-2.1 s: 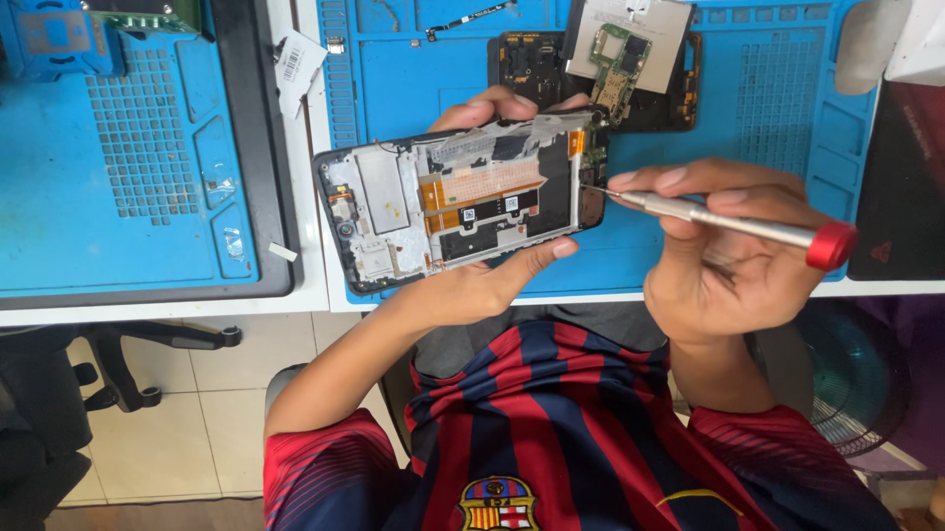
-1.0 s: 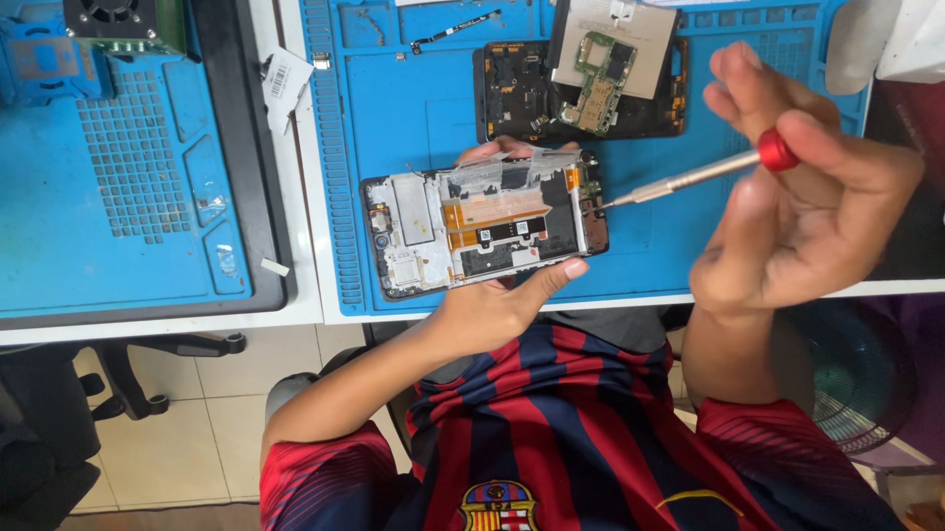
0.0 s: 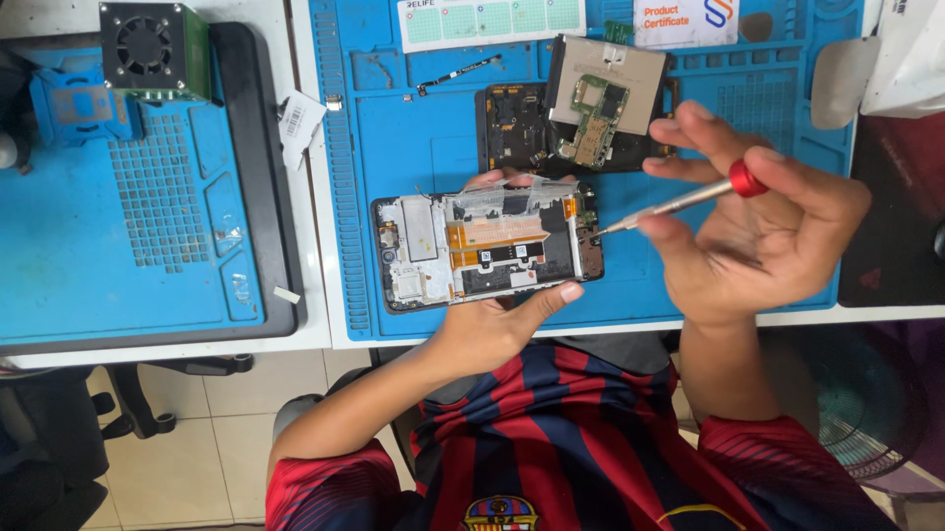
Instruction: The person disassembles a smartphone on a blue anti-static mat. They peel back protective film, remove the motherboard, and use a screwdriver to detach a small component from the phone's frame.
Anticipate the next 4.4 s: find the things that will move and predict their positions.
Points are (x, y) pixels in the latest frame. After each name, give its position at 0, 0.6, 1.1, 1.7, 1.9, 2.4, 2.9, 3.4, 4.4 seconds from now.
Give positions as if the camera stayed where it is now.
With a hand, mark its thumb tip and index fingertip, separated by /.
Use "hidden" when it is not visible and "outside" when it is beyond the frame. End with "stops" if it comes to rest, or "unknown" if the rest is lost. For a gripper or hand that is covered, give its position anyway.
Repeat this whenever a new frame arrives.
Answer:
opened smartphone frame: (487, 242) (487, 239) (483, 239) (468, 234) (471, 235) (473, 238) (486, 283) (477, 274) (469, 261)
silver screwdriver with red cap: (679, 204) (672, 192) (716, 158) (689, 93) (689, 94) (694, 98) (626, 224) (623, 220) (694, 219)
small green circuit board: (586, 207) (587, 204) (582, 204) (563, 195) (565, 196) (572, 200) (568, 209) (562, 208) (595, 223)
small dark speaker module: (591, 258) (590, 254) (587, 253) (572, 236) (574, 239) (579, 245) (573, 238) (583, 224) (613, 220)
left hand: (578, 287)/(509, 183) (578, 281)/(527, 184) (572, 277)/(497, 170) (560, 263)/(475, 172) (564, 264)/(481, 171) (565, 271)/(486, 170) (583, 275)/(499, 211) (572, 273)/(479, 198) (576, 304)/(491, 198)
right hand: (653, 206)/(761, 146) (637, 210)/(749, 132) (693, 171)/(823, 104) (629, 129)/(721, 41) (623, 131)/(715, 48) (633, 133)/(729, 57) (571, 253)/(588, 214) (599, 231)/(597, 218) (624, 250)/(643, 228)

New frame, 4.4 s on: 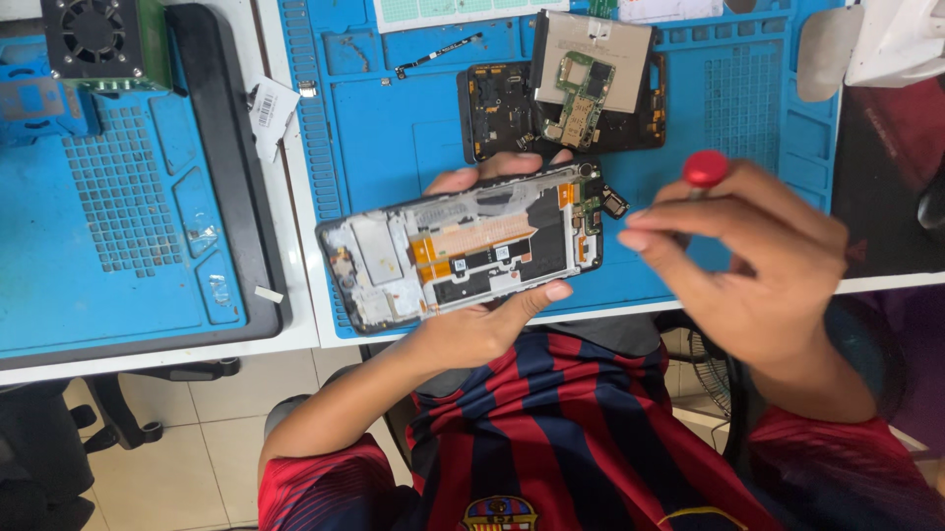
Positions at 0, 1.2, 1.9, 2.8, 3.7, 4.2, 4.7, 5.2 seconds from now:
opened smartphone frame: (461, 248) (496, 301) (493, 298) (507, 301) (510, 302) (487, 288) (483, 276) (474, 262)
silver screwdriver with red cap: (695, 196) (642, 220) (640, 198) (632, 178) (640, 172) (656, 178) (647, 185) (688, 190)
left hand: (574, 289)/(481, 180) (585, 276)/(505, 268) (593, 288)/(506, 257) (592, 285)/(524, 256) (599, 284)/(533, 259) (593, 301)/(505, 232) (586, 310)/(508, 211) (582, 306)/(500, 195)
right hand: (622, 231)/(642, 207) (578, 236)/(598, 211) (595, 238)/(608, 219) (608, 216)/(602, 201) (612, 234)/(621, 211) (604, 224)/(610, 199) (592, 230)/(600, 195) (610, 263)/(628, 171)

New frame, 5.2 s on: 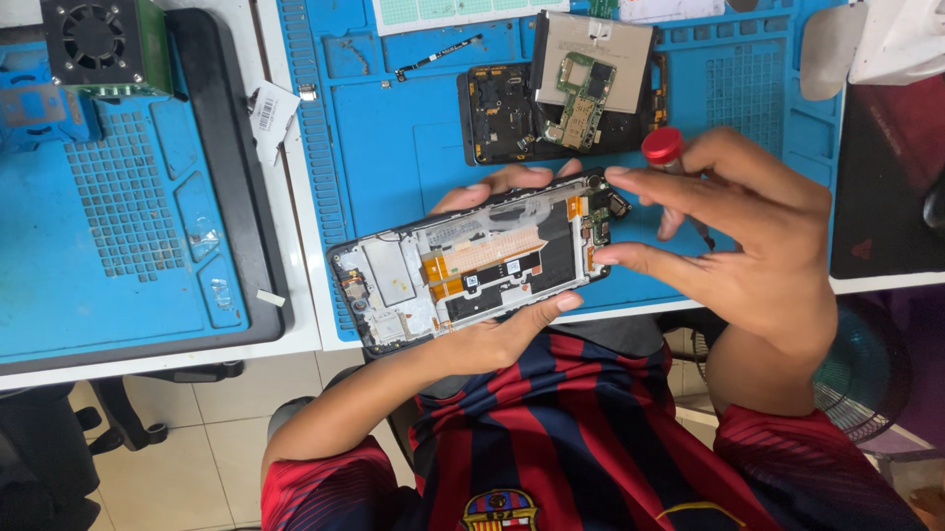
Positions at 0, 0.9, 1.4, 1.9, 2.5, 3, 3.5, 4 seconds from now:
opened smartphone frame: (470, 263) (474, 261) (458, 246) (463, 252) (422, 230) (463, 200) (454, 145) (444, 135)
silver screwdriver with red cap: (682, 187) (681, 187) (724, 148) (719, 139) (708, 84) (732, 83) (723, 96) (714, 110)
small green circuit board: (598, 211) (604, 220) (648, 167) (649, 167) (642, 108) (640, 97) stops
left hand: (579, 305)/(493, 196) (580, 304)/(496, 192) (572, 278)/(475, 178) (573, 283)/(484, 182) (526, 253)/(416, 160) (549, 257)/(501, 157) (516, 228)/(480, 171) (503, 212)/(439, 136)
right hand: (606, 261)/(622, 170) (630, 222)/(631, 189) (680, 168)/(680, 150) (680, 161)/(683, 143) (665, 99)/(666, 83) (676, 95)/(676, 79) (675, 122)/(676, 101) (667, 145)/(669, 119)

